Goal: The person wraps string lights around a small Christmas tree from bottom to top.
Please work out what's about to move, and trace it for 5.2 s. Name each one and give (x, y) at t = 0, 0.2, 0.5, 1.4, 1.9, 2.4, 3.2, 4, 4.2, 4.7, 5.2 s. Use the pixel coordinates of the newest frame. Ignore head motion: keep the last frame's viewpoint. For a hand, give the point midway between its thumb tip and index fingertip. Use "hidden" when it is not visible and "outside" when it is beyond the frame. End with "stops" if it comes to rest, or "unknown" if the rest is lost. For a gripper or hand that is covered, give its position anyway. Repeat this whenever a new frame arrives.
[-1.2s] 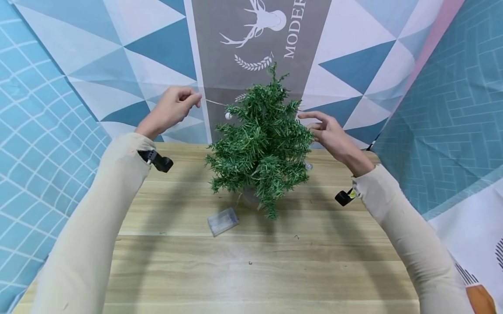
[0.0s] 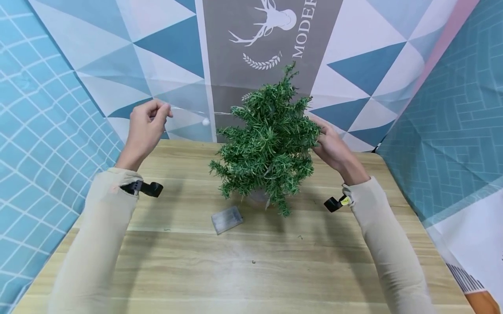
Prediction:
string lights with white bulbs: (206, 120) (198, 132) (201, 140) (208, 145) (210, 146) (204, 138) (202, 139) (241, 177) (259, 185) (286, 177) (297, 145)
left hand: (163, 109) (157, 119) (160, 131) (173, 140) (193, 148) (168, 126) (164, 124) (240, 154) (248, 159) (272, 172) (277, 175)
right hand: (305, 125) (315, 128) (322, 140) (332, 142) (321, 153) (276, 176) (238, 192) (236, 191) (261, 183) (309, 176) (346, 149)

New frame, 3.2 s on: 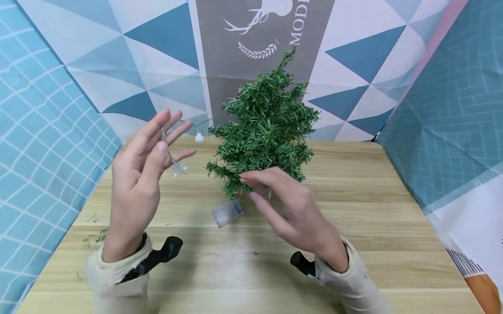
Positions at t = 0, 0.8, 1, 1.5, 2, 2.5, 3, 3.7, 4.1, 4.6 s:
string lights with white bulbs: (199, 137) (244, 173) (262, 181) (288, 170) (297, 136) (296, 130) (293, 130) (287, 113) (289, 108) hidden
left hand: (158, 124) (241, 150) (249, 154) (274, 166) (279, 168) (275, 168) (255, 166) (235, 146) (228, 95) unknown
right hand: (241, 188) (239, 188) (264, 178) (312, 167) (347, 137) (344, 119) (356, 109) (311, 69) (306, 51) unknown

